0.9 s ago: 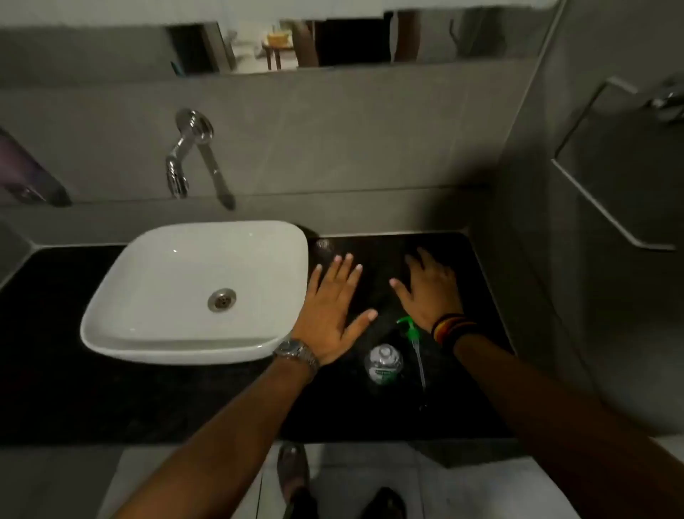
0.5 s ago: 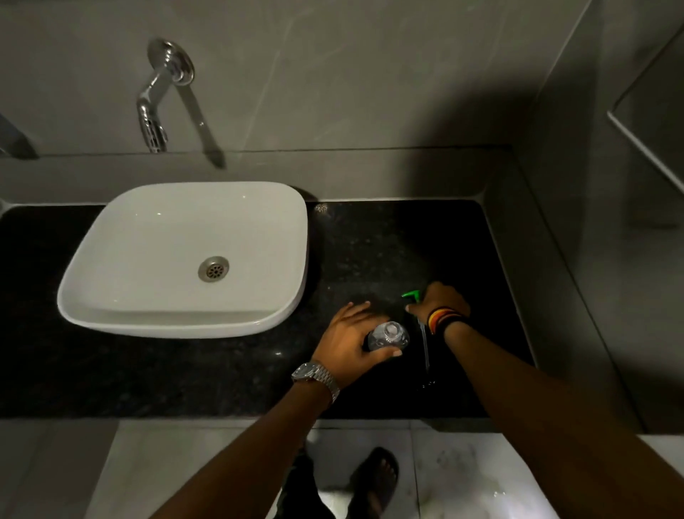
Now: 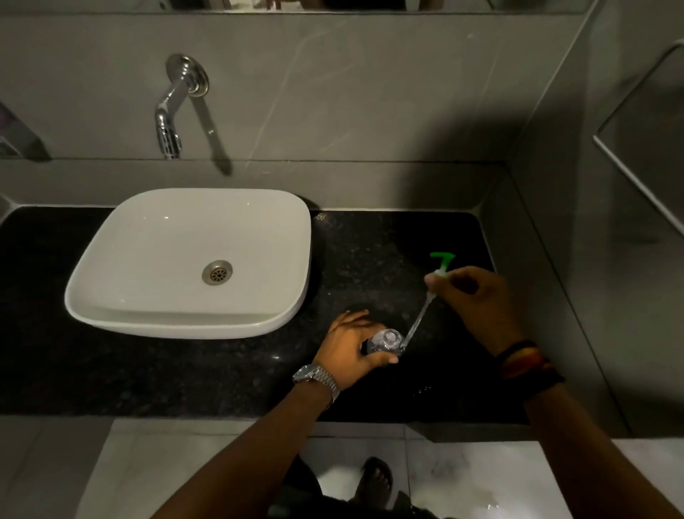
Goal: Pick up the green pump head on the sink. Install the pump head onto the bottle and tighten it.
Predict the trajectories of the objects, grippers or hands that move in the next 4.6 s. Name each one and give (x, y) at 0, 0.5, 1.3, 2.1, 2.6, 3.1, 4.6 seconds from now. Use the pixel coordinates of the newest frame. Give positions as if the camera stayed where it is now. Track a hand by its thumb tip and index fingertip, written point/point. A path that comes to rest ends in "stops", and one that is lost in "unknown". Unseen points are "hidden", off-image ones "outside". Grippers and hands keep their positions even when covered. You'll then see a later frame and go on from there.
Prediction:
green pump head with dip tube: (441, 269) (402, 320) (391, 336) (393, 328) (393, 335) (390, 335) (389, 331)
right hand: (427, 279)/(438, 288) (395, 330)/(405, 326) (387, 347)/(393, 335) (386, 344)/(392, 330) (386, 344)/(405, 334) (379, 348)/(391, 321) (403, 331)/(372, 294)

